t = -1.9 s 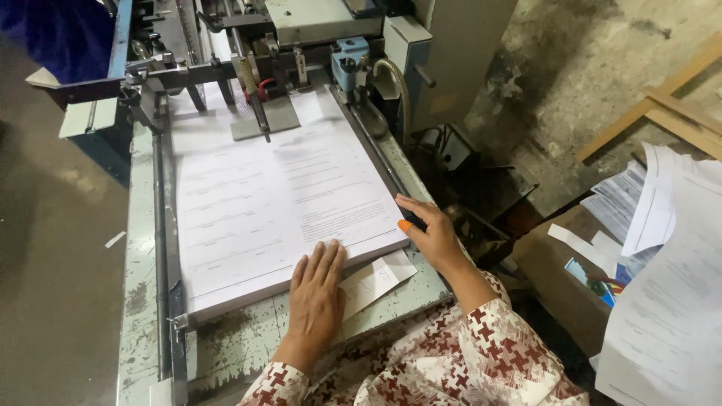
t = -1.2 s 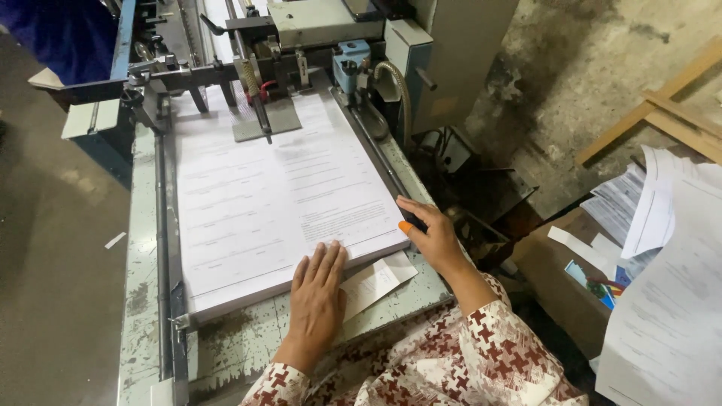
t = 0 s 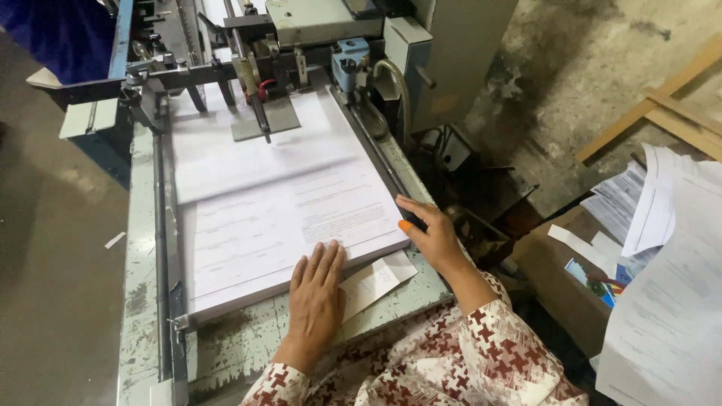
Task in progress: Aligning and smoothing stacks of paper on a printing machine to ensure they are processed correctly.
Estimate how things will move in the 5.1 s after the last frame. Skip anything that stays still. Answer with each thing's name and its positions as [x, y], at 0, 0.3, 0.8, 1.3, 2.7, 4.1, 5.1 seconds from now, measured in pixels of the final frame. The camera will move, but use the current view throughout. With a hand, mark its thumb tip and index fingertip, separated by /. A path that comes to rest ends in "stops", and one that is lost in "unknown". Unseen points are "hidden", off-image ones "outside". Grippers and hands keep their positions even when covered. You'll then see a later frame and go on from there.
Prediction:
right hand: [402, 224]/[398, 198] [402, 224]/[398, 199] [402, 225]/[397, 199] [401, 225]/[397, 200] [388, 249]/[391, 203] stops

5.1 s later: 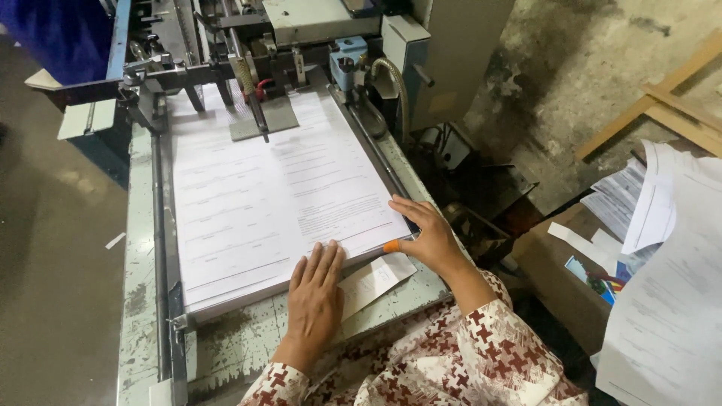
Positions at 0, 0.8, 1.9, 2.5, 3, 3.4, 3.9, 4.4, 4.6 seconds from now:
right hand: [386, 247]/[389, 203] [386, 248]/[387, 246] [390, 240]/[389, 245] [395, 232]/[390, 243] [403, 222]/[394, 222] [410, 216]/[403, 202] [407, 220]/[396, 209] stops

